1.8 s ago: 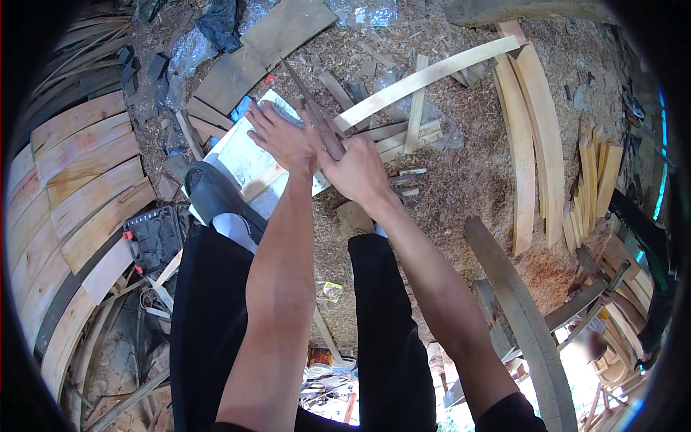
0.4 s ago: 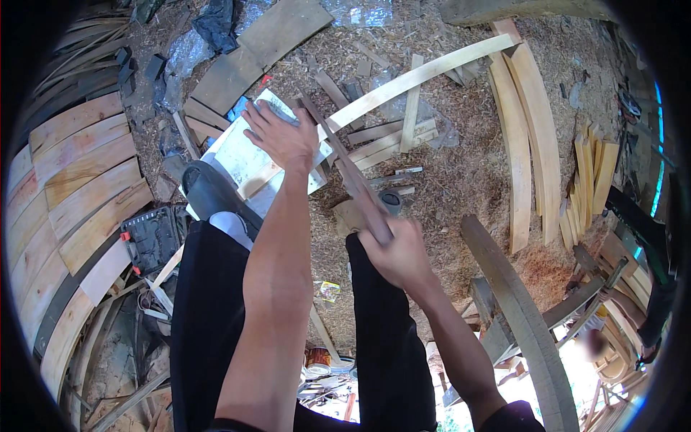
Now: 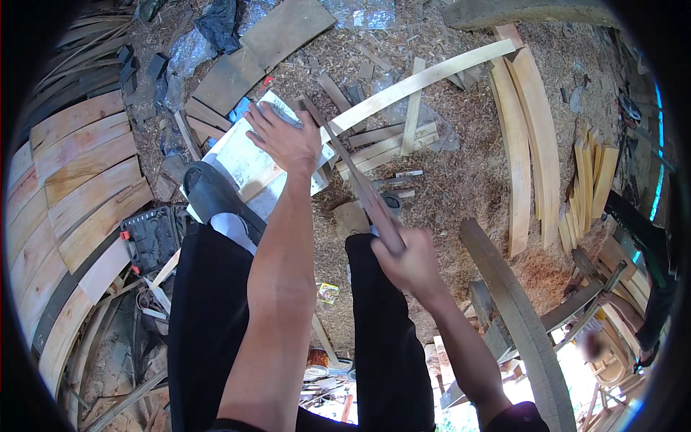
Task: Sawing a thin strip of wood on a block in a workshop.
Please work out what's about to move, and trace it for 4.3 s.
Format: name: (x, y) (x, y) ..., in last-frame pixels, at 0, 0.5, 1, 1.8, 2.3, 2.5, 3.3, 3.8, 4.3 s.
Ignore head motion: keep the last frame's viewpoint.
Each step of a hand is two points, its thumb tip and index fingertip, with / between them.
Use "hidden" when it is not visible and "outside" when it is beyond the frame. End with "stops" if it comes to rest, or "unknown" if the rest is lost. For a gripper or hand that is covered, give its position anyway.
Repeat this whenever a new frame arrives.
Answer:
hand saw with wooden handle: (357, 180) (326, 126) (368, 198) (345, 164) (331, 128) (331, 131) (323, 121) (375, 206) (335, 137)
right hand: (375, 240)/(384, 241) (335, 174)/(348, 182) (384, 261)/(392, 265) (360, 223)/(373, 229) (345, 176)/(358, 183) (340, 179)/(353, 184) (334, 167)/(348, 177) (387, 279)/(398, 281) (350, 187)/(362, 194)

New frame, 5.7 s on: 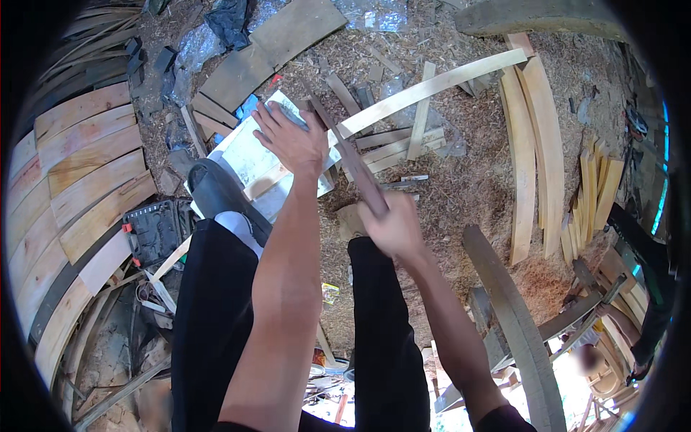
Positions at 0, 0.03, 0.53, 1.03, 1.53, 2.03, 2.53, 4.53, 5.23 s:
hand saw with wooden handle: (348, 154) (341, 141) (380, 211) (330, 122) (371, 190) (346, 156) (344, 146) (337, 137) (345, 146)
right hand: (363, 213)/(373, 215) (357, 195)/(367, 199) (389, 271)/(396, 270) (344, 167)/(357, 176) (385, 252)/(393, 255) (357, 212)/(369, 218) (357, 200)/(369, 205) (349, 188)/(362, 197) (356, 195)/(368, 203)

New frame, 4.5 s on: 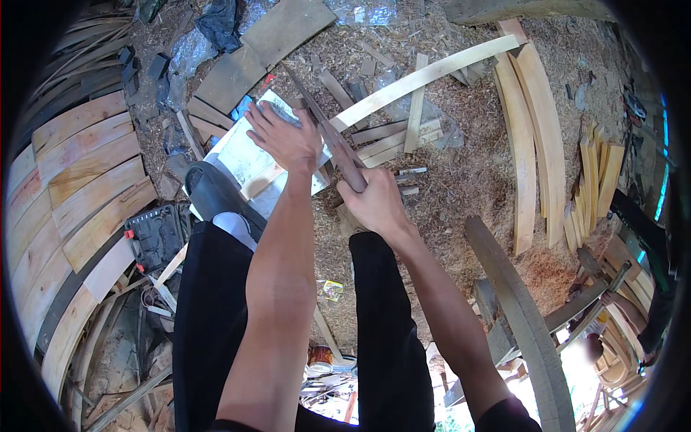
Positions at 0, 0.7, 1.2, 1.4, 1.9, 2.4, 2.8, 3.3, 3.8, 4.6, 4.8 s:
hand saw with wooden handle: (328, 134) (336, 142) (376, 204) (356, 179) (342, 159) (358, 179) (330, 135) (356, 178) (322, 122) (350, 169) (328, 131)
right hand: (343, 184)/(357, 193) (350, 191)/(363, 198) (393, 266)/(399, 265) (374, 235)/(385, 239) (355, 211)/(367, 219) (371, 237)/(380, 242) (343, 183)/(358, 193) (370, 233)/(379, 233) (331, 169)/(345, 176) (364, 225)/(375, 227) (339, 180)/(353, 188)

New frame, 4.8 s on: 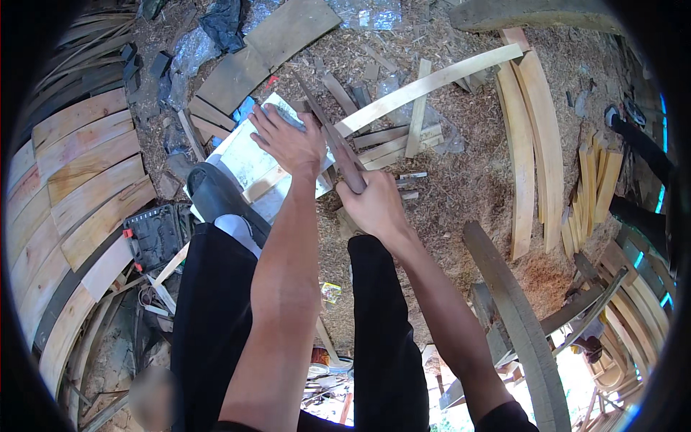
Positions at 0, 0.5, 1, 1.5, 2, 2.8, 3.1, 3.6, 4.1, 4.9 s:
hand saw with wooden handle: (331, 137) (376, 213) (326, 129) (364, 195) (352, 177) (345, 152) (368, 199) (347, 161) (337, 144) (337, 144)
right hand: (342, 186)/(356, 194) (394, 278)/(398, 278) (338, 179)/(352, 186) (378, 258)/(390, 261) (367, 237)/(378, 241) (355, 211)/(363, 215) (385, 265)/(393, 267) (366, 221)/(379, 228) (347, 195)/(360, 204) (349, 196)/(359, 202)

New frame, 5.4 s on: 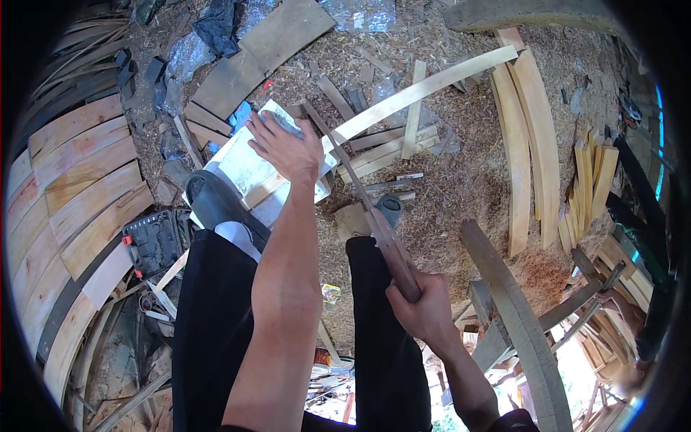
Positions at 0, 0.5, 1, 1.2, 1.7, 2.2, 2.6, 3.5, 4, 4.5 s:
hand saw with wooden handle: (373, 215) (322, 130) (349, 183) (327, 131) (369, 209) (346, 170) (351, 183) (363, 210) (344, 166) (336, 149)
right hand: (384, 279)/(389, 271) (331, 176)/(345, 184) (364, 236)/(374, 241) (337, 183)/(349, 189) (383, 276)/(391, 275) (359, 225)/(372, 233) (364, 236)/(373, 235) (375, 272)/(385, 274) (352, 221)/(363, 225) (345, 197)/(356, 204)

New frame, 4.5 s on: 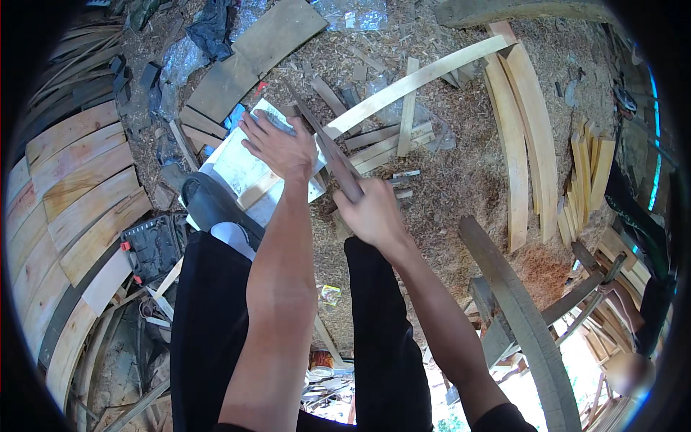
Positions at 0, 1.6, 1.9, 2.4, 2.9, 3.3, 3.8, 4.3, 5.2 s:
hand saw with wooden handle: (328, 147) (356, 201) (309, 114) (360, 209) (341, 168) (340, 167) (346, 184) (316, 128) (312, 128)
right hand: (339, 195)/(350, 202) (369, 269)/(377, 264) (315, 158)/(331, 162) (375, 275)/(385, 275) (356, 229)/(365, 231) (351, 221)/(362, 221) (360, 240)/(367, 235) (325, 176)/(340, 185) (322, 177)/(333, 181)

